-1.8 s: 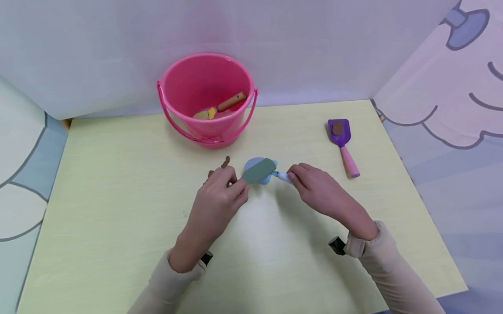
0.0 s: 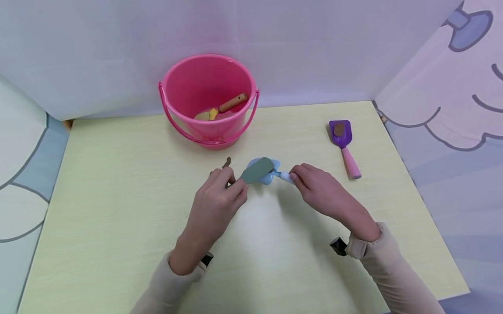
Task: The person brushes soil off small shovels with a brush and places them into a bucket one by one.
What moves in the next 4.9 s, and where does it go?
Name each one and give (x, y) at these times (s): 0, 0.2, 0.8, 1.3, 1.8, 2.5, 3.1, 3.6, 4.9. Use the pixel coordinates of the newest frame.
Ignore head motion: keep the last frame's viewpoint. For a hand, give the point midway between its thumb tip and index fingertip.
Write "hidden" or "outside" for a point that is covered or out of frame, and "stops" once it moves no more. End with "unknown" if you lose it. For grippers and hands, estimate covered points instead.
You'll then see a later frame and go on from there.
green brush: (253, 173) (257, 175) (251, 173) (241, 172) (258, 176) (248, 171) (246, 171) (253, 172) (250, 169)
left hand: (245, 192) (248, 195) (242, 192) (235, 188) (249, 195) (238, 189) (237, 186) (244, 188) (237, 184)

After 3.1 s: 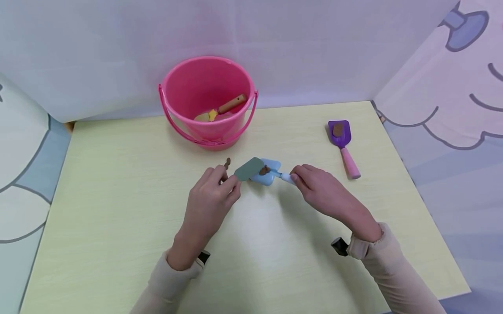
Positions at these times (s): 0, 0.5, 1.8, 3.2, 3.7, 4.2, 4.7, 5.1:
green brush: (245, 172) (252, 172) (250, 170) (241, 167) (249, 169) (237, 168) (227, 177) (221, 184)
light blue shovel: (274, 174) (274, 174) (276, 171) (276, 170) (276, 169) (276, 170) (283, 135) (241, 94)
small brown soil clump: (265, 170) hidden hidden (259, 165) (254, 187) (247, 210) stops
left hand: (237, 186) (243, 188) (236, 185) (232, 185) (236, 187) (227, 184) (218, 193) (210, 202)
right hand: (293, 180) (291, 181) (291, 181) (293, 177) (292, 176) (296, 177) (306, 143) (271, 99)

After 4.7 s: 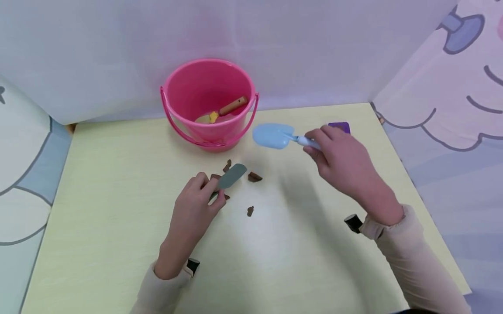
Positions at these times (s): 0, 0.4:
light blue shovel: (284, 137) (243, 96)
left hand: (219, 194) (211, 203)
right hand: (307, 144) (272, 101)

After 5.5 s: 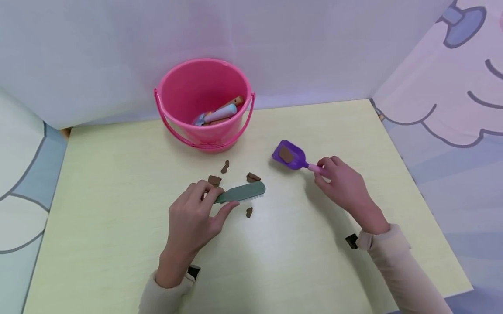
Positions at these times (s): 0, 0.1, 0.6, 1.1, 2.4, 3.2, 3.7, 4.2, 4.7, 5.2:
green brush: (240, 193) (239, 192) (240, 188) (237, 187) (230, 184) (228, 186) (217, 181) (226, 183) (222, 184) (202, 181)
purple shovel with pink handle: (301, 163) (295, 166) (266, 182) (259, 185) (259, 187) (261, 186) (263, 186) (261, 185) (261, 186) (267, 185)
flat brown soil clump: (286, 154) (277, 159) (246, 176) (236, 178) hidden hidden (241, 182) hidden hidden hidden
left hand: (226, 200) (226, 200) (228, 197) (226, 194) (218, 189) (216, 190) (206, 187) (216, 188) (210, 189) (191, 188)
right hand: (321, 172) (314, 176) (288, 191) (278, 193) (278, 195) (282, 194) (284, 194) (282, 193) (283, 193) (289, 194)

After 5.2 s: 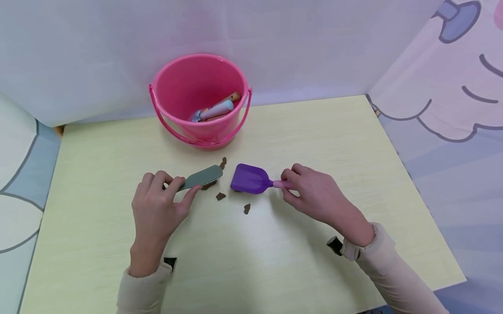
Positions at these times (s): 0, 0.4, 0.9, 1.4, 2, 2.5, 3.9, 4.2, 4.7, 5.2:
green brush: (200, 178) (204, 179) (234, 187) (217, 181) (207, 176) (216, 175) (237, 183) (235, 181) (226, 176) (233, 179)
left hand: (188, 186) (193, 187) (222, 193) (206, 188) (196, 184) (204, 182) (227, 189) (225, 187) (216, 181) (224, 185)
right hand: (287, 190) (286, 192) (279, 196) (284, 196) (278, 200) (273, 203) (266, 199) stops

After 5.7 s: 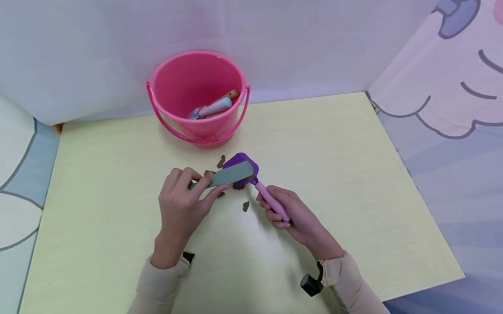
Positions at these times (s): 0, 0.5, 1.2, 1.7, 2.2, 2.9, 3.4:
green brush: (228, 175) (230, 179) (231, 180) (230, 177) (234, 183) (232, 178) (232, 177)

